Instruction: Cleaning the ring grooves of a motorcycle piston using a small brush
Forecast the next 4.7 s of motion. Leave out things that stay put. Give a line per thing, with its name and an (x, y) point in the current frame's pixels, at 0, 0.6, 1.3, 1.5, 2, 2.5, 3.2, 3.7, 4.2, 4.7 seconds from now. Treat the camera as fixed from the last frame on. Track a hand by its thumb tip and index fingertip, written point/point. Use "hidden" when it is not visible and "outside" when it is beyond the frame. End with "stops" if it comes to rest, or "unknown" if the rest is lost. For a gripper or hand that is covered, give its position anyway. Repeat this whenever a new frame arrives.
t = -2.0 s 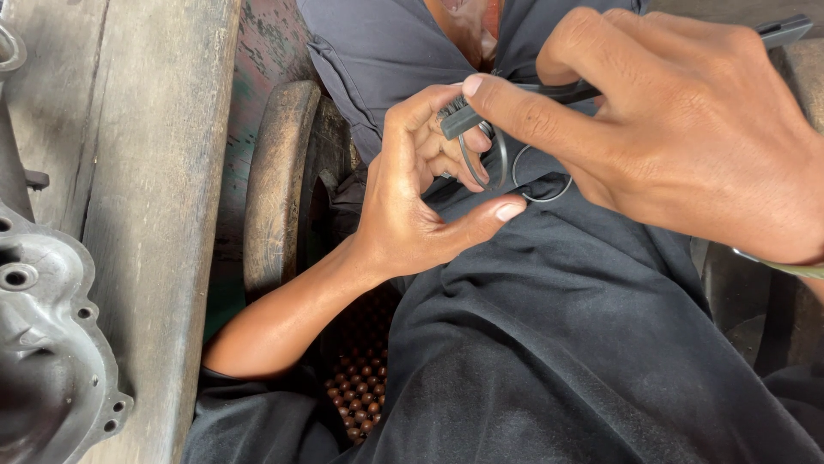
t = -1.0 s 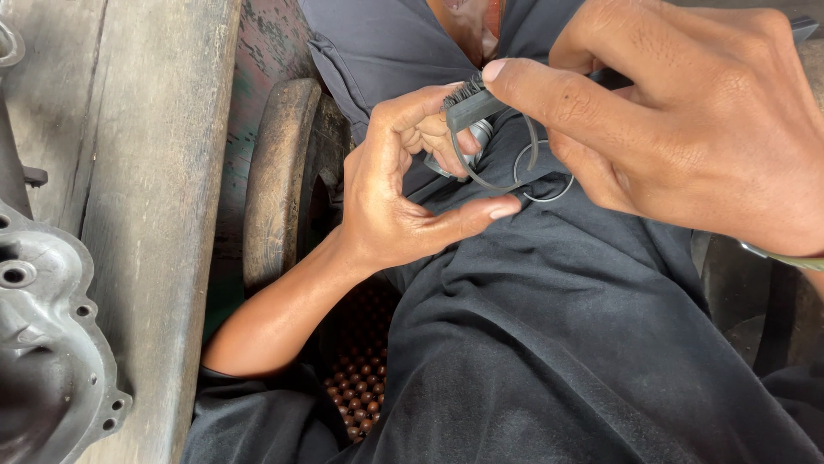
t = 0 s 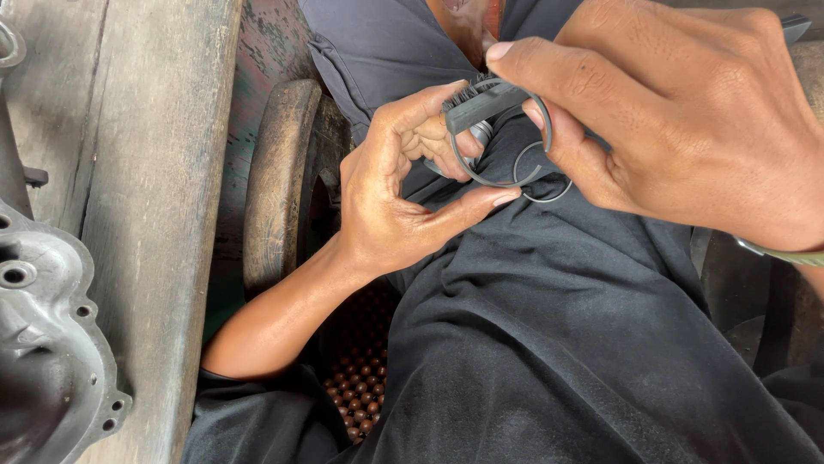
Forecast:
small dark gray brush: (497, 99) (496, 99) (492, 119) (485, 139) (492, 131) (491, 131) (494, 113) (495, 110) (488, 118) (491, 110)
split metal piston ring: (500, 133) (504, 133) (499, 151) (497, 164) (498, 162) (494, 163) (485, 143) (484, 142) (483, 145) (480, 147)
left hand: (517, 194)/(455, 86) (513, 200)/(443, 109) (518, 208)/(459, 85) (524, 222)/(470, 98) (522, 213)/(477, 101) (518, 212)/(475, 105) (515, 190)/(456, 88) (518, 190)/(448, 87) (519, 195)/(447, 99) (518, 201)/(440, 103)
right hand: (551, 75)/(507, 56) (557, 69)/(511, 68) (548, 97)/(508, 92) (562, 100)/(496, 108) (533, 110)/(534, 104) (530, 119)/(534, 105) (542, 97)/(537, 89) (540, 94)/(540, 88) (531, 110)/(532, 101) (535, 106)/(538, 88)

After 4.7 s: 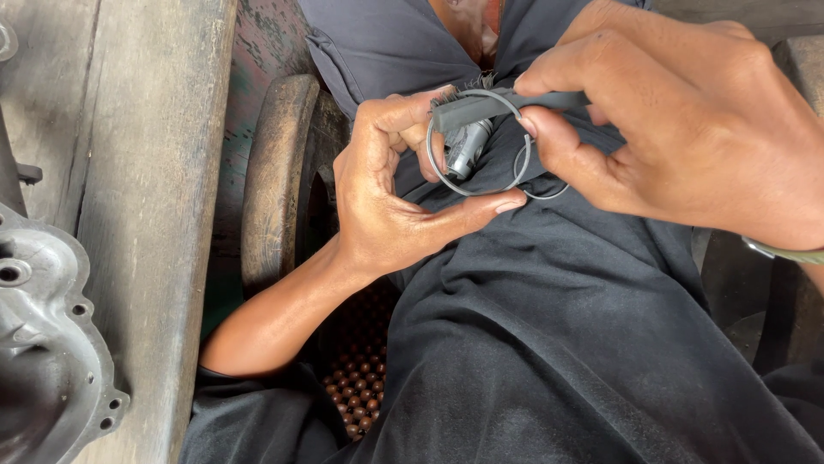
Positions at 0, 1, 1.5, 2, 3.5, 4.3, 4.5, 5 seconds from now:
small dark gray brush: (491, 106) (491, 111) (486, 123) (490, 118) (493, 116) (489, 120) (497, 107) (489, 119)
right hand: (535, 101)/(539, 83) (532, 104)/(543, 81) (524, 120)/(529, 107) (533, 109)/(539, 98) (534, 107)/(539, 94) (530, 109)/(538, 101) (544, 89)/(554, 75) (532, 110)/(541, 104)

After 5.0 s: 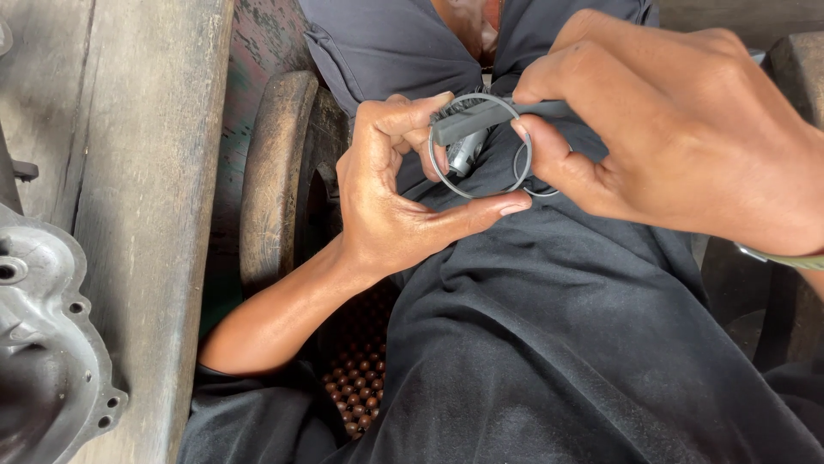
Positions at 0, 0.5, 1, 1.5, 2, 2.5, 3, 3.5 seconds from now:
small dark gray brush: (489, 116) (493, 102) (486, 109) (483, 110) (492, 94) (499, 87) (502, 85) (497, 101)
split metal piston ring: (480, 146) (473, 143) (475, 145) (474, 145) (490, 130) (496, 125) (494, 124) (496, 133)
left hand: (520, 203)/(440, 109) (519, 203)/(426, 138) (518, 205)/(431, 131) (517, 207)/(428, 129) (512, 185)/(439, 110) (507, 184)/(441, 103) (509, 186)/(445, 68) (510, 197)/(455, 76)
right hand: (533, 107)/(542, 100) (544, 90)/(548, 69) (530, 102)/(527, 88) (541, 91)/(496, 84) (546, 76)/(514, 75) (553, 65)/(515, 61) (553, 62)/(519, 63) (551, 81)/(507, 77)

